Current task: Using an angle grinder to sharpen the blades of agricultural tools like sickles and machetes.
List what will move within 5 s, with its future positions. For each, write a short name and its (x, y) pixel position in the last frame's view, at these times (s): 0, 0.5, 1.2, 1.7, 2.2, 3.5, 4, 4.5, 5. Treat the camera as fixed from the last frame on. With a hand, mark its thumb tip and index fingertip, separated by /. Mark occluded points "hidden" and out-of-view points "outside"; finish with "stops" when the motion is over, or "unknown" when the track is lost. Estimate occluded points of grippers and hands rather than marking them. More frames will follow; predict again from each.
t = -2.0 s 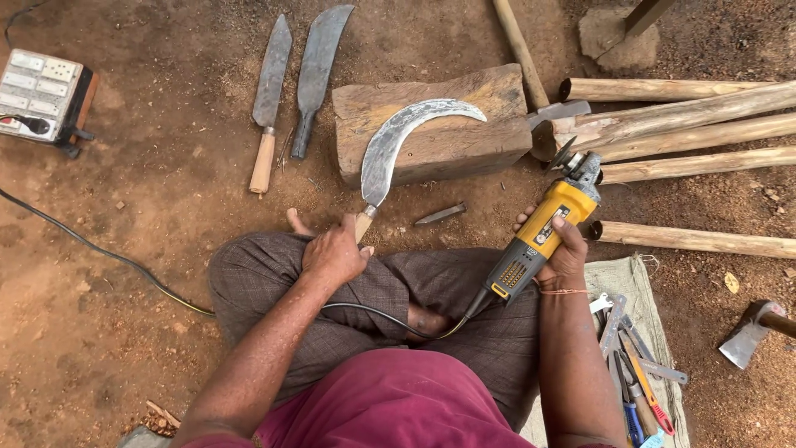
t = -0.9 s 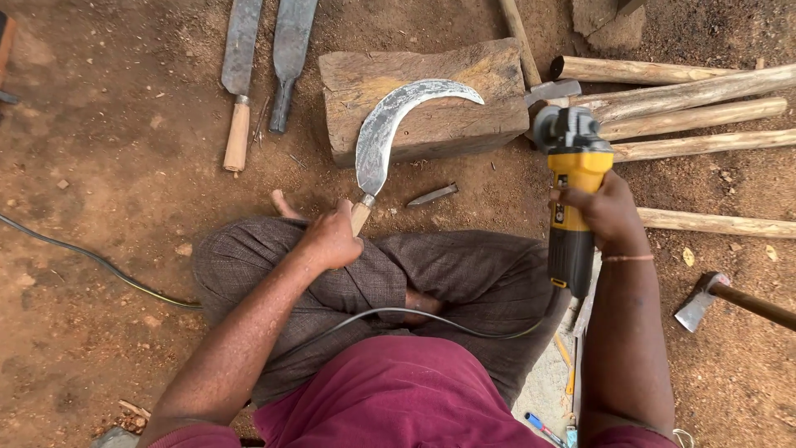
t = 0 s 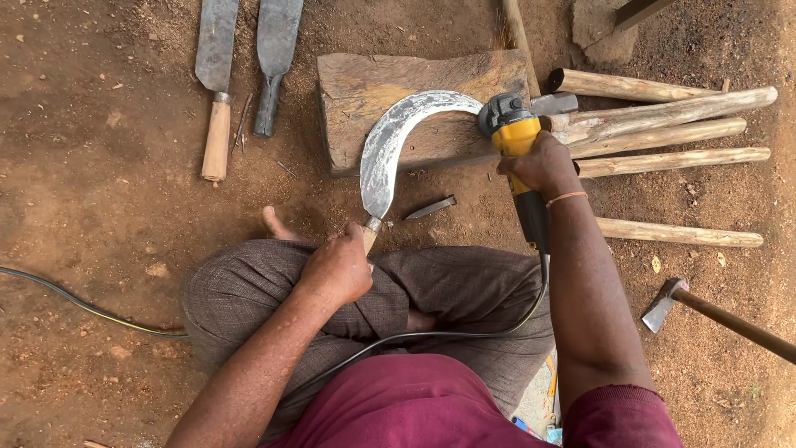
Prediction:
yellow corded angle grinder: (522, 164) (513, 158) (518, 157) (517, 156) (512, 154) (510, 149) (512, 147) (507, 145) (501, 145)
right hand: (501, 172)/(526, 151) (493, 169)/(518, 145) (494, 167)/(519, 145) (495, 166)/(518, 143) (491, 165)/(519, 142) (488, 161)/(516, 135) (491, 162)/(515, 138) (486, 161)/(514, 134) (481, 162)/(509, 131)

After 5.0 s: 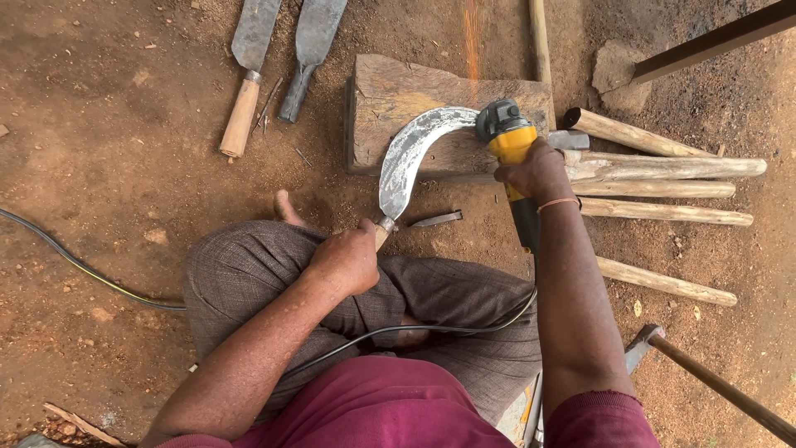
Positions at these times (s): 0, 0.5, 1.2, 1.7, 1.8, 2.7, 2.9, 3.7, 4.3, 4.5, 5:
yellow corded angle grinder: (516, 167) (513, 165) (475, 182) (469, 200) (468, 197) (480, 181) (484, 175) (488, 175) (505, 169) (506, 167) (529, 171)
right hand: (495, 180)/(526, 155) (491, 179)/(522, 153) (471, 198)/(489, 165) (463, 219)/(471, 181) (463, 221)/(471, 183) (471, 202)/(480, 159) (477, 195)/(483, 161) (477, 197)/(485, 166) (489, 188)/(502, 162) (487, 182)/(496, 164) (514, 187)/(532, 168)

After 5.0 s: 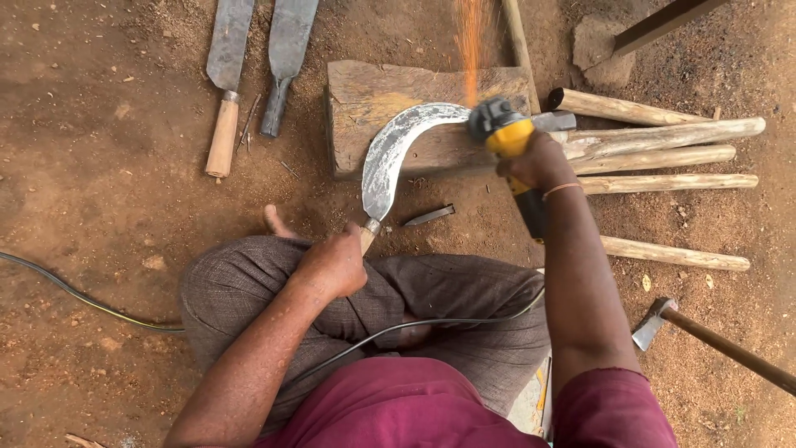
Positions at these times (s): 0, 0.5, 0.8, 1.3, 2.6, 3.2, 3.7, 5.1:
curved sickle with wooden handle: (382, 163) (395, 149) (425, 153) (482, 177) (272, 133) (260, 127) stops
yellow corded angle grinder: (514, 158) (558, 236) (548, 239) (549, 240) (488, 141) (445, 96) (435, 112) (430, 129)
left hand: (354, 272)/(346, 232) (364, 263)/(352, 216) (374, 277)/(368, 225) (463, 251)/(464, 219) (87, 37)/(87, 34) (91, 32)/(83, 37) (98, 34)/(81, 37) (100, 36)/(88, 43)
right hand: (500, 175)/(516, 155) (567, 228)/(558, 209) (559, 228)/(549, 210) (559, 230)/(548, 214) (470, 152)/(478, 129) (432, 115)/(446, 76) (427, 130)/(439, 88) (421, 153)/(434, 109)

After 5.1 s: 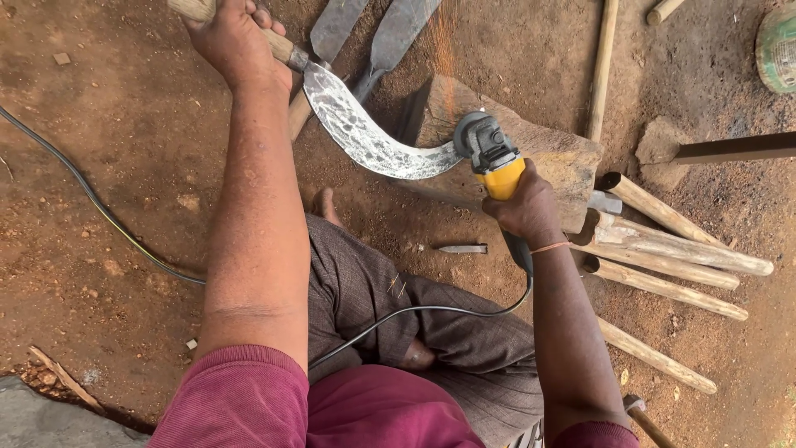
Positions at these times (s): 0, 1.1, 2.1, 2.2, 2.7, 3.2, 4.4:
yellow corded angle grinder: (502, 184) (486, 194) (486, 194) (479, 195) (483, 192) (508, 192) (487, 194)
right hand: (486, 203)/(513, 166) (473, 208)/(496, 173) (472, 214)/(492, 178) (470, 215)/(491, 180) (471, 214)/(491, 178) (492, 209)/(513, 174) (483, 210)/(503, 175)

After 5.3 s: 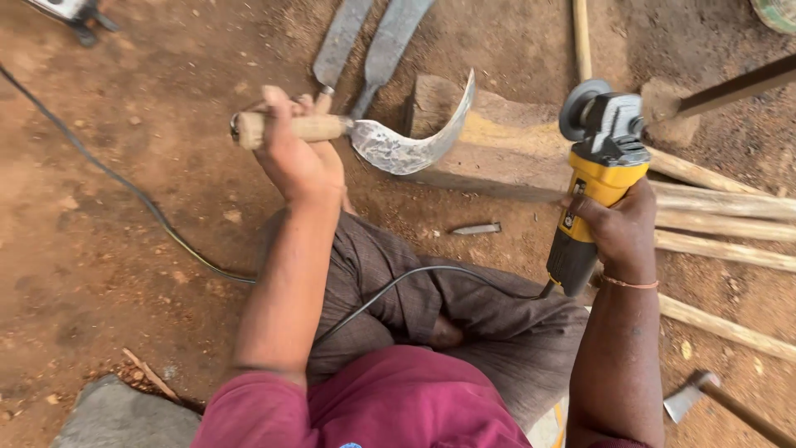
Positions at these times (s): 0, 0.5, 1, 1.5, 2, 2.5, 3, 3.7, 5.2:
curved sickle with wooden handle: (388, 151) (376, 134) (376, 132) (374, 132) (362, 128) (380, 130) (432, 173) (427, 186) (408, 150)
yellow corded angle grinder: (595, 193) (486, 159) (481, 157) (462, 168) (432, 163) (492, 150) (586, 201) (512, 222) (588, 284)
left hand: (290, 113)/(293, 117) (257, 102)/(275, 121) (266, 102)/(272, 120) (268, 106)/(273, 124) (269, 102)/(272, 119) (274, 100)/(273, 115) (435, 287)/(430, 275) (433, 309)/(427, 295) (329, 200)/(314, 182)
right hand: (565, 200)/(582, 168) (474, 169)/(486, 142) (466, 167)/(483, 137) (450, 182)/(461, 150) (423, 184)/(433, 146) (477, 160)/(490, 135) (564, 214)/(569, 180) (506, 244)/(511, 217) (600, 279)/(588, 254)

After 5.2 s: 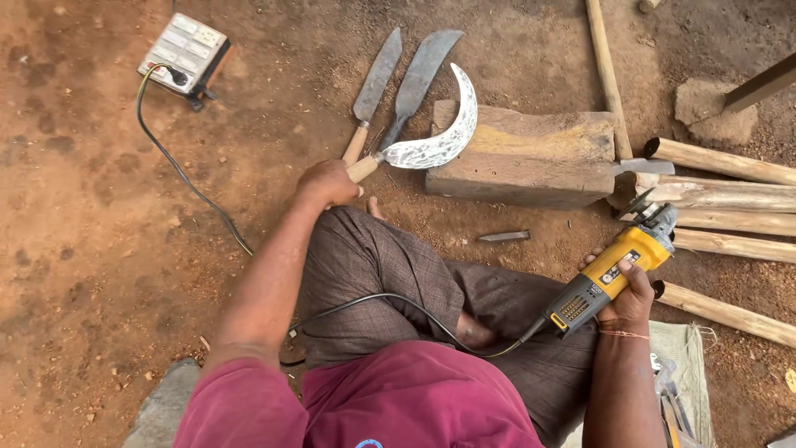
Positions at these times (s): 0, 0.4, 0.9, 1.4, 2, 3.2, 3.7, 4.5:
curved sickle with wooden handle: (423, 153) (430, 153) (438, 163) (470, 168) (461, 176) (437, 177) stops
yellow corded angle grinder: (612, 271) (614, 277) (614, 275) (617, 282) (624, 287) (538, 189) (537, 183) (524, 183)
left hand: (355, 197)/(345, 185) (365, 196)/(348, 173) (370, 204)/(348, 187) (416, 199)/(402, 170) (409, 236)/(412, 214) (399, 259)/(406, 220) (396, 255)/(404, 220) (393, 255)/(403, 219)
right hand: (622, 263)/(611, 242) (626, 268)/(616, 248) (624, 266)/(613, 251) (627, 275)/(614, 258) (625, 282)/(625, 255) (518, 199)/(537, 179) (524, 196)/(546, 178) (511, 201)/(541, 173)

